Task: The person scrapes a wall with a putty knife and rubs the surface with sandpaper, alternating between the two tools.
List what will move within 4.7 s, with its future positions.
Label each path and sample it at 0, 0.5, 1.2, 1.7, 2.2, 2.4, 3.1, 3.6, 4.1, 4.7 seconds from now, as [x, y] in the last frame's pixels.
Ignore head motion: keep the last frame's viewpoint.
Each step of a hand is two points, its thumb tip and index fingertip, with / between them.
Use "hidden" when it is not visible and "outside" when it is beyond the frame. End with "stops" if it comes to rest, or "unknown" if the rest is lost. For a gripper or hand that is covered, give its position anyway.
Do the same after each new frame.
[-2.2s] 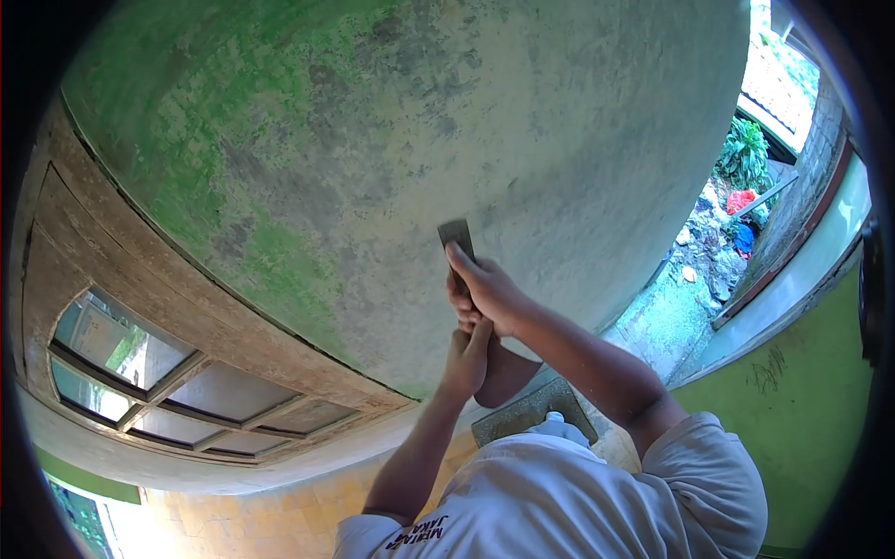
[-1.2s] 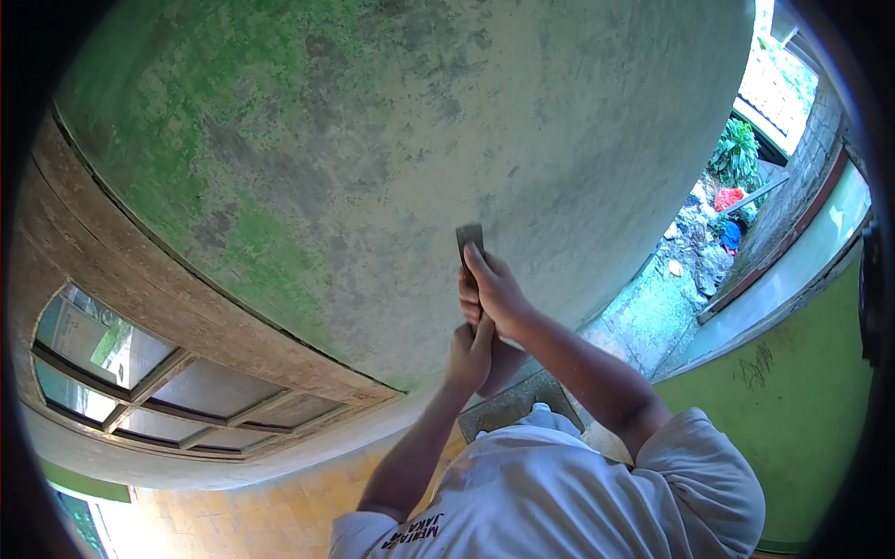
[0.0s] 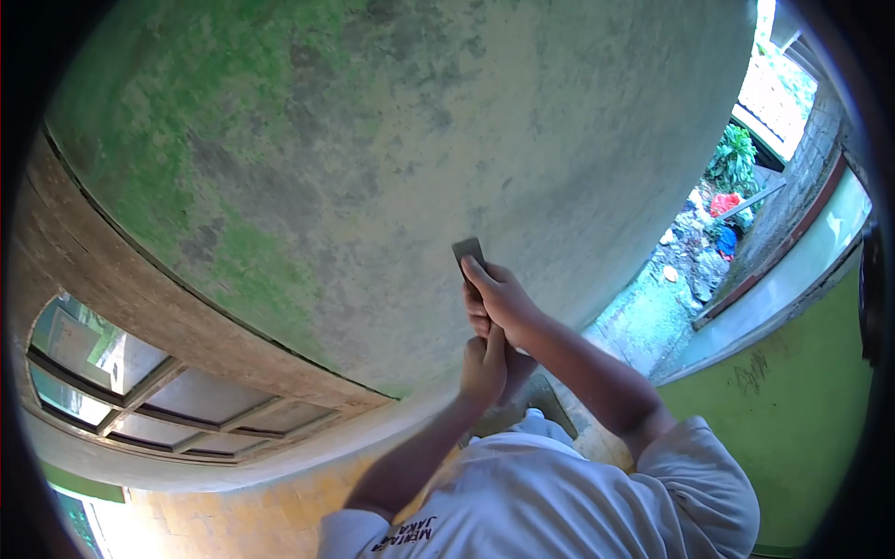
metal putty knife: [473, 270] [467, 232] [461, 224] [482, 305] [491, 291] [487, 267] [499, 289] [499, 254] [499, 263] [497, 244]
reddish-brown sandpaper sheet: [516, 372] [509, 340] [506, 338] [517, 393] [523, 389] [522, 368] [531, 386] [531, 357] [535, 367] [528, 353]
left hand: [498, 322]/[503, 350] [492, 290]/[497, 315] [487, 287]/[492, 312] [498, 346]/[504, 361] [509, 339]/[513, 357] [509, 319]/[510, 343] [516, 334]/[519, 355] [518, 305]/[518, 330] [518, 313]/[525, 338] [516, 296]/[519, 320]
right hand: [471, 264]/[476, 297] [460, 215]/[463, 254] [456, 211]/[458, 251] [484, 296]/[480, 324] [492, 283]/[490, 316] [490, 259]/[487, 293] [497, 278]/[496, 312] [496, 245]/[496, 279] [494, 252]/[496, 288] [496, 230]/[494, 268]

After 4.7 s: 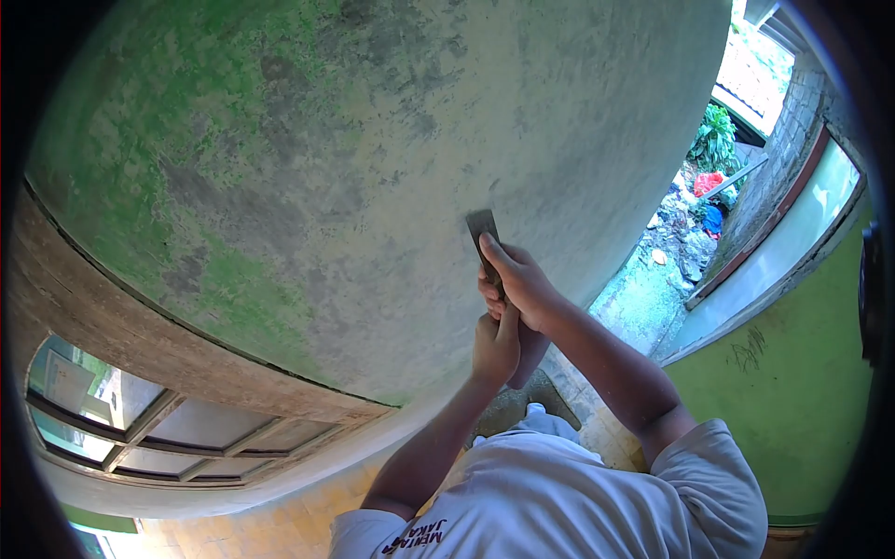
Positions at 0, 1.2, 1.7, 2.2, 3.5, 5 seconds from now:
metal putty knife: [488, 247] [507, 284] [511, 291] [504, 292] [514, 291] [522, 257]
reddish-brown sandpaper sheet: [529, 354] [543, 375] [551, 384] [544, 383] [556, 383] [552, 340]
left hand: [511, 298]/[516, 321] [530, 327]/[533, 346] [534, 334]/[539, 349] [526, 332]/[530, 353] [531, 326]/[534, 340] [534, 303]/[537, 317]
right hand: [487, 234]/[488, 272] [506, 272]/[508, 309] [509, 275]/[513, 310] [502, 279]/[507, 313] [507, 273]/[514, 309] [528, 246]/[528, 274]

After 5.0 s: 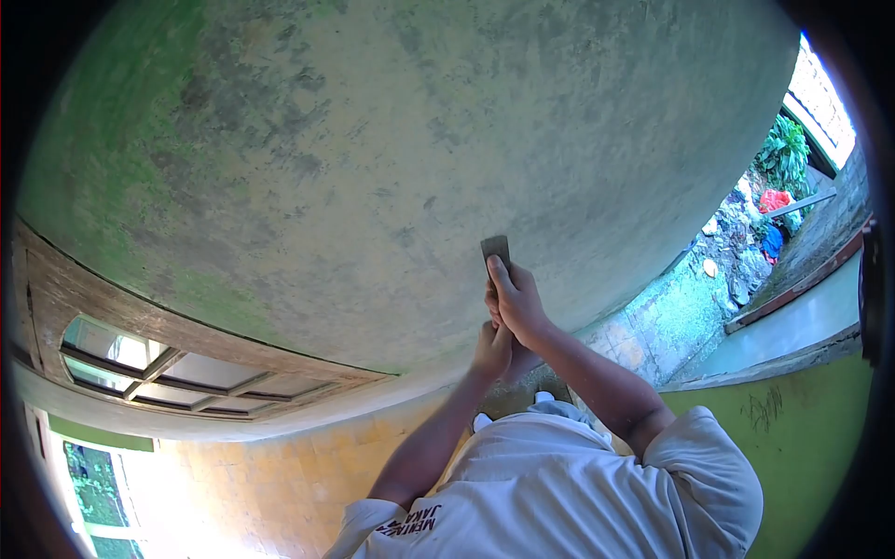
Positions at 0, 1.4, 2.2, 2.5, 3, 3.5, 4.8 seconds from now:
metal putty knife: [498, 267] [504, 253] [490, 212] [500, 232] [489, 301] [480, 305] [491, 302]
reddish-brown sandpaper sheet: [520, 359] [546, 361] [536, 340] [549, 358] [538, 381] [531, 381] [520, 390]
left hand: [507, 317]/[514, 330] [522, 315]/[531, 320] [504, 275]/[521, 280] [515, 293]/[526, 295] [509, 342]/[522, 345] [500, 341]/[512, 342] [505, 351]/[512, 360]
right hand: [493, 261]/[492, 291] [511, 246]/[506, 279] [496, 204]/[488, 236] [506, 222]/[498, 257] [487, 294]/[491, 321] [472, 299]/[483, 323] [476, 294]/[482, 319]

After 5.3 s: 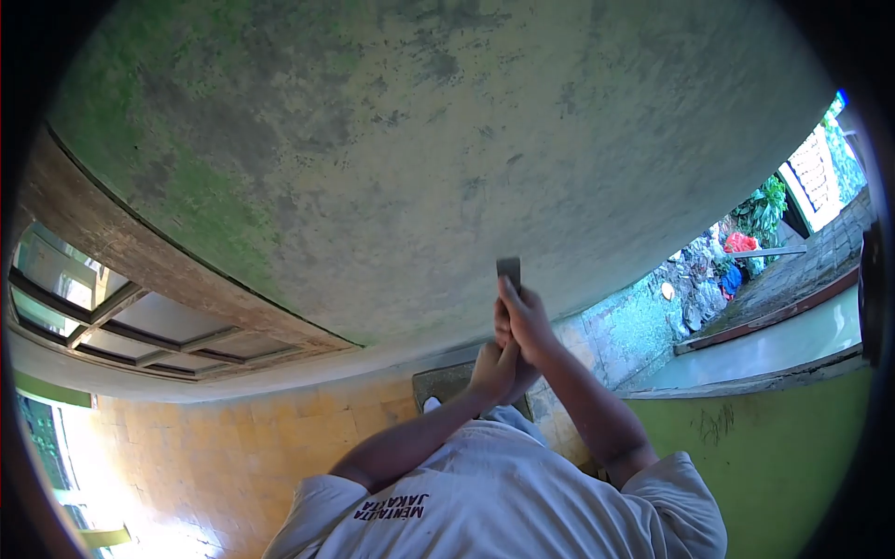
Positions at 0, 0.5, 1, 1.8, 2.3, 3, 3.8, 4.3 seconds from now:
metal putty knife: [509, 286] [512, 290] [513, 283] [513, 284] [494, 290] [499, 257] [490, 264] [490, 265]
reddish-brown sandpaper sheet: [522, 379] [525, 380] [525, 378] [523, 380] [509, 383] [513, 356] stops
left hand: [517, 338]/[515, 353] [519, 338]/[516, 357] [519, 329]/[519, 350] [517, 335]/[519, 353] [502, 337]/[504, 351] [505, 309]/[510, 320] [496, 312]/[499, 331] [495, 310]/[496, 330]
right hand: [505, 273]/[504, 302] [505, 277]/[504, 306] [503, 275]/[502, 305] [506, 273]/[506, 307] [484, 278]/[486, 310] [487, 246]/[488, 280] [477, 256]/[481, 289] [478, 252]/[481, 287]

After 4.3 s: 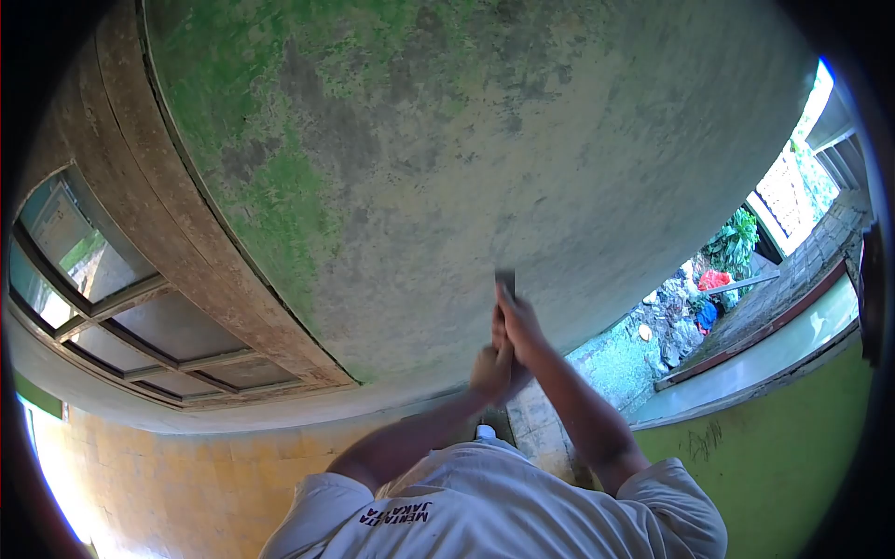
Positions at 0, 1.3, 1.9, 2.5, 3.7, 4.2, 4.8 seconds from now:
metal putty knife: [505, 295] [508, 321] [504, 323] [513, 269] [513, 295] [527, 283] [510, 313]
reddish-brown sandpaper sheet: [517, 380] [520, 406] [518, 409] [525, 364] [525, 390] [534, 379] [522, 405]
left hand: [508, 335]/[506, 356] [513, 360]/[513, 378] [511, 358]/[513, 372] [519, 317]/[520, 341] [518, 344]/[514, 365] [531, 332]/[529, 351] [517, 356]/[515, 378]
right hand: [499, 281]/[500, 312] [506, 308]/[506, 336] [500, 306]/[502, 335] [510, 256]/[511, 290] [511, 284]/[510, 316] [525, 269]/[522, 303] [512, 296]/[507, 328]

